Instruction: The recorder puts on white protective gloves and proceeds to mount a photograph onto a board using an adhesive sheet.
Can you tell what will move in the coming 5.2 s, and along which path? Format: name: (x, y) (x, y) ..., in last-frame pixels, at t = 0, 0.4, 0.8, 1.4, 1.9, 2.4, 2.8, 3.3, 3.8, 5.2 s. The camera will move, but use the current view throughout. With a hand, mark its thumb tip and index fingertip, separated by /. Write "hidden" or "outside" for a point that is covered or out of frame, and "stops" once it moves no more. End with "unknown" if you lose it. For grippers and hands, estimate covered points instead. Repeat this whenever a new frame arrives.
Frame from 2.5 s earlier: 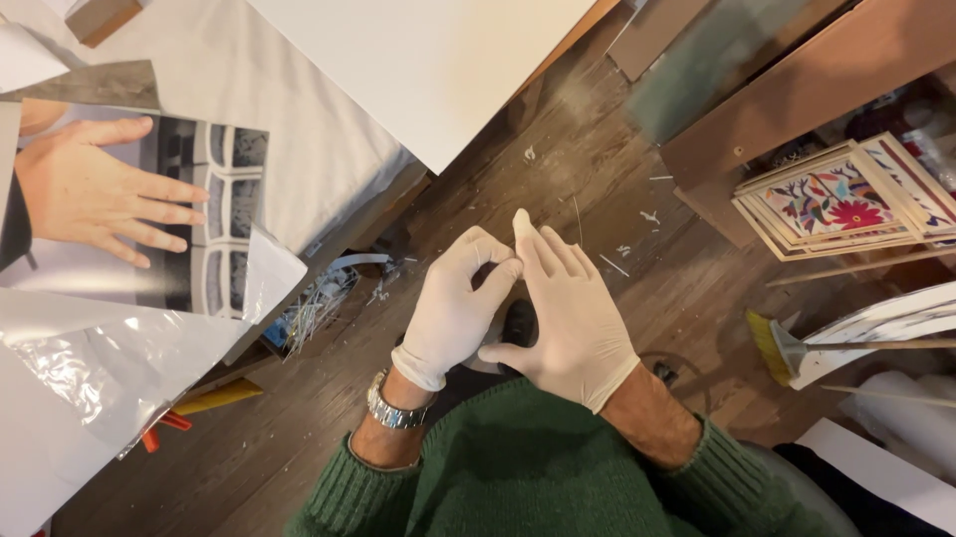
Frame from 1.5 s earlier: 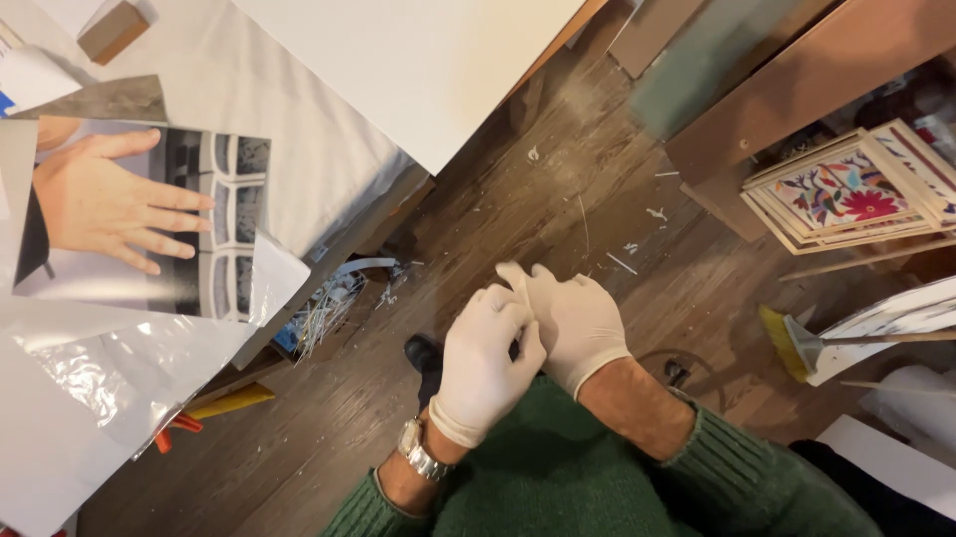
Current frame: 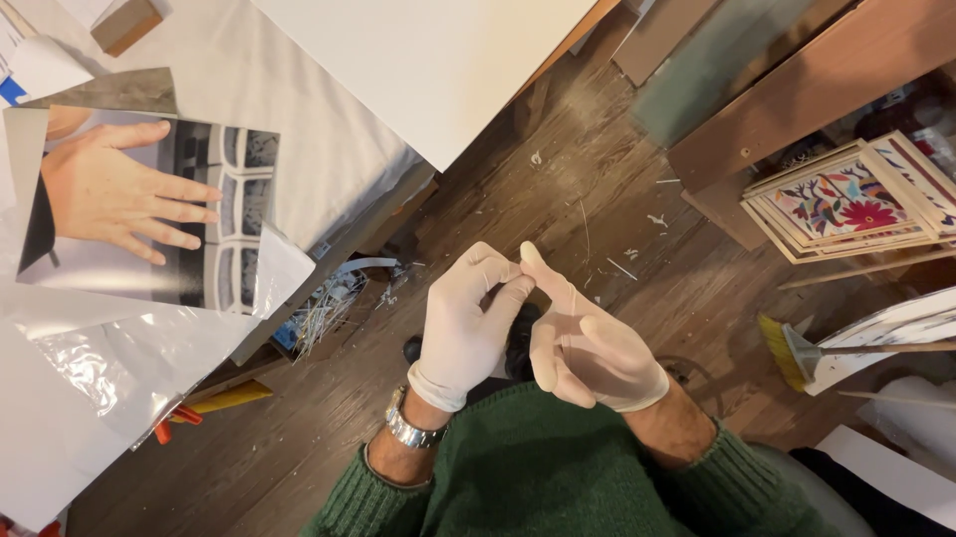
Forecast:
photograph of a hand: (152, 204) (152, 204) (152, 204) (152, 204) (152, 204) (152, 204) (152, 204) (152, 213) (210, 195) (205, 142)
left hand: (525, 282)/(524, 281) (527, 275)/(532, 272) (539, 281)/(536, 278) (558, 294)/(557, 293) (549, 311)/(541, 292) (486, 330)/(481, 333) (346, 345)/(340, 325) (188, 324)/(188, 309) (206, 313)/(214, 310) (211, 274)/(218, 264)
right hand: (594, 319)/(526, 258) (612, 302)/(528, 248) (617, 295)/(533, 246) (646, 280)/(537, 239) (605, 196)/(561, 183) (497, 160)/(466, 147) (345, 142)/(257, 164) (209, 162)/(219, 127) (223, 132)/(235, 118) (246, 107)/(233, 81)

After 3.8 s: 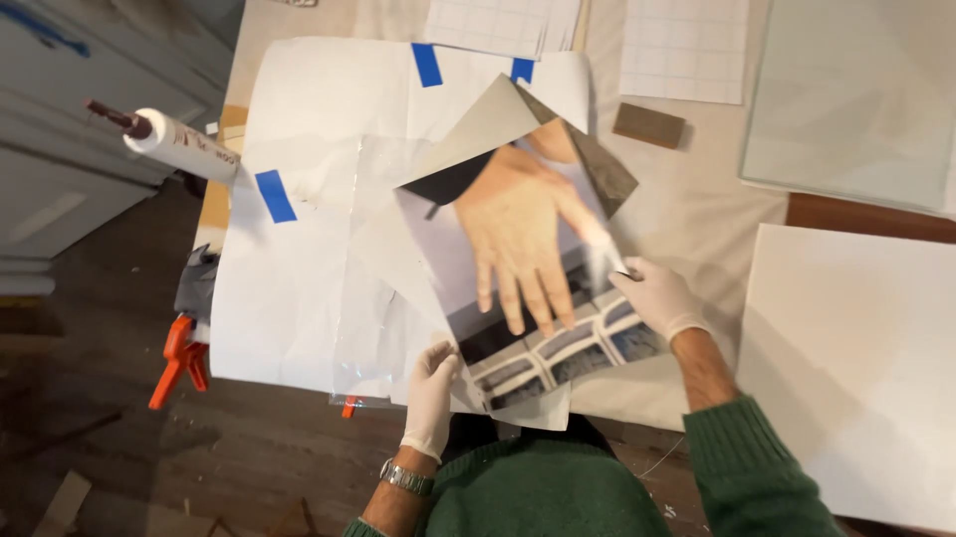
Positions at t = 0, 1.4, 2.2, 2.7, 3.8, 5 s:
photograph of a hand: (535, 265) (614, 305) (611, 312) (605, 317) (584, 287) (581, 322)
white adhesive sheet with grid lines: (684, 42) (684, 42) (684, 42) (684, 42) (598, 278) (576, 320)
left hand: (451, 358)/(449, 345) (487, 343)/(490, 325) (503, 251)/(508, 228) (615, 83)/(637, 60) (531, 355)/(545, 344) (470, 382)/(470, 389)
right hand: (613, 276)/(624, 261) (698, 376)/(710, 347) (705, 411)/(722, 389) (686, 394)/(704, 373) (659, 346)/(654, 345) (618, 385)/(684, 372)

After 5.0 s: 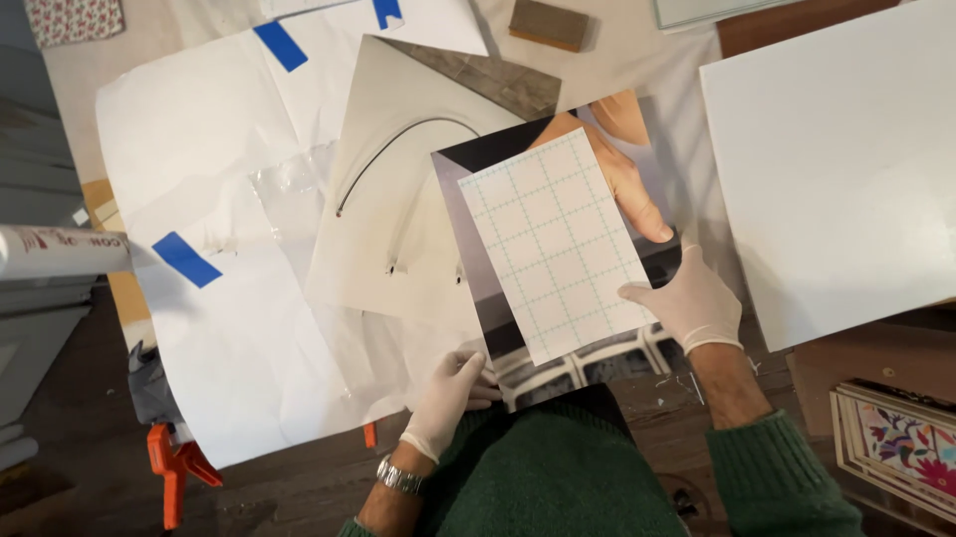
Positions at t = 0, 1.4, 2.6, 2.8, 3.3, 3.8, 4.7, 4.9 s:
photograph of a hand: (562, 246) (574, 277) outside outside outside outside outside outside
white adhesive sheet with grid lines: (556, 246) (548, 305) (878, 307) (883, 264) outside outside outside outside
left hand: (479, 354)/(483, 360) (466, 318)/(473, 311) (727, 139)/(734, 120) (740, 84)/(750, 80) (688, 119)/(697, 127) outside (847, 300)/(838, 297) (877, 265)/(869, 243)
right hand: (623, 292)/(682, 250) (611, 375)/(615, 372) (921, 429)/(926, 405) (909, 389)/(919, 368) outside outside (943, 526)/(941, 506) outside

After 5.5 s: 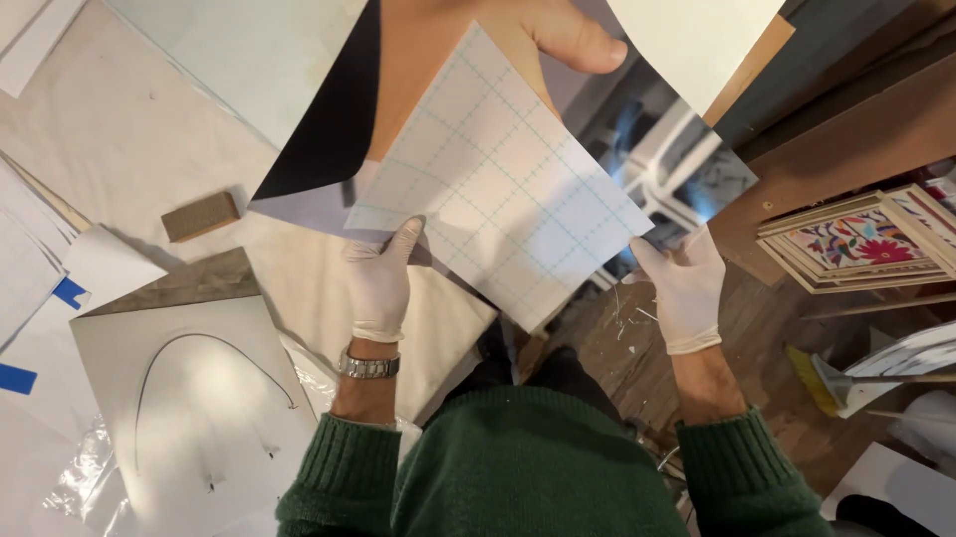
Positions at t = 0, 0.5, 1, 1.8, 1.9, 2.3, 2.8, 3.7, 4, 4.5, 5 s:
photograph of a hand: (485, 119) (503, 119) (508, 142) (515, 152) (516, 155) (507, 154) (503, 153) (502, 158) (502, 158) (500, 148) (503, 157)
left hand: (417, 223)/(419, 221) (437, 227)/(435, 214) (429, 227)/(419, 200) (394, 213)/(385, 206) (394, 216)/(386, 210) (395, 220)/(387, 208) (394, 219)/(387, 206) (397, 222)/(388, 205) (396, 223)/(387, 210) (381, 222)/(364, 195) (395, 222)/(388, 207)
right hand: (636, 240)/(657, 208) (601, 248)/(604, 241) (605, 251)/(610, 238) (599, 257)/(605, 249) (599, 256)/(606, 250) (592, 255)/(603, 255) (591, 249)/(598, 244) (589, 251)/(599, 241) (588, 250)/(596, 238) (595, 251)/(602, 237) (589, 253)/(597, 245)

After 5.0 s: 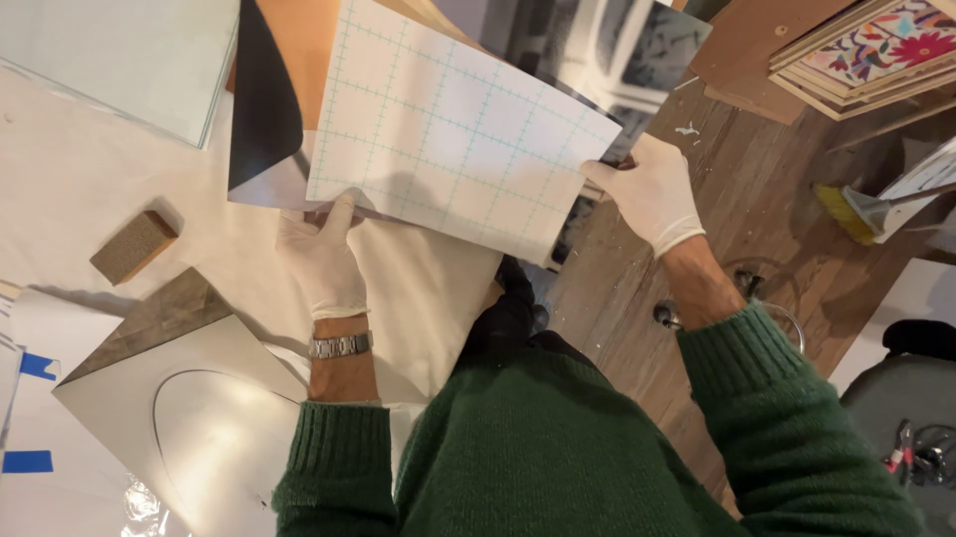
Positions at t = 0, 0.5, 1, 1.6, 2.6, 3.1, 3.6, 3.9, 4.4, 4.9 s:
photograph of a hand: (451, 75) (452, 74) (455, 77) (449, 79) (432, 81) stops
white adhesive sheet with grid lines: (454, 131) (456, 127) (458, 128) (457, 131) (461, 151) stops
right hand: (587, 166)/(595, 152) (585, 161)/(592, 140) (585, 160)/(591, 138) (582, 166)/(624, 169) (595, 165)/(614, 148) (596, 164)/(618, 149) (597, 164)/(616, 153) stops

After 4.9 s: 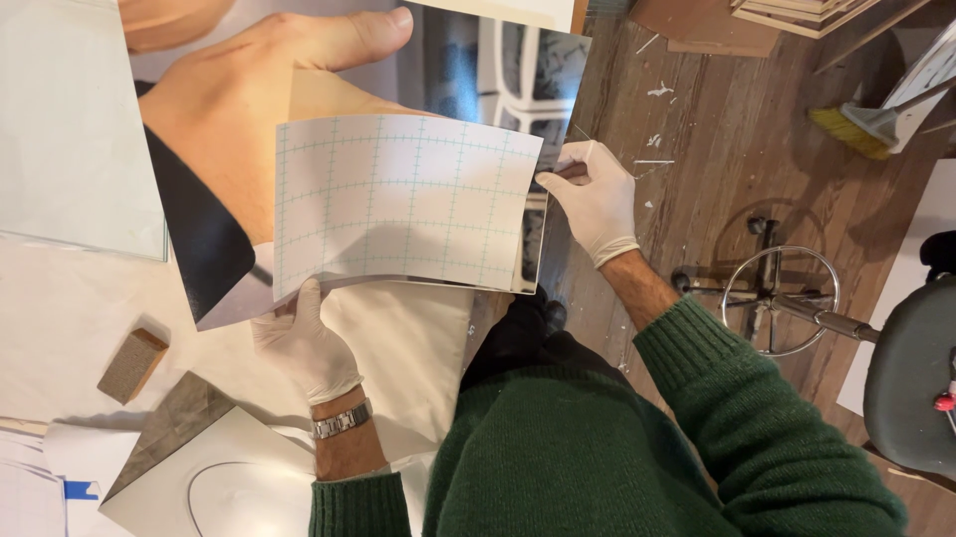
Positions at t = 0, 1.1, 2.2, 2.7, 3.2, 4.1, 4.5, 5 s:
photograph of a hand: (358, 146) (361, 149) (363, 149) (361, 148) (369, 152) (363, 166) (373, 165) (382, 166)
white adhesive sheet with grid lines: (403, 200) (408, 201) (407, 198) (404, 197) (398, 199) (428, 236) (498, 159) (510, 175)
left hand: (312, 283)/(290, 266) (315, 283)/(294, 267) (312, 274)/(301, 261) (311, 270)/(299, 259) (311, 279)/(289, 264) (341, 308)/(319, 291) (341, 309)/(327, 293) (348, 314)/(334, 300)
right hand: (541, 179)/(557, 165) (539, 180)/(565, 155) (556, 116)/(556, 70) (562, 81)/(565, 46) (516, 207)/(522, 161) (387, 143)/(383, 144) (587, 35)/(602, 34) (575, 71)/(582, 55)

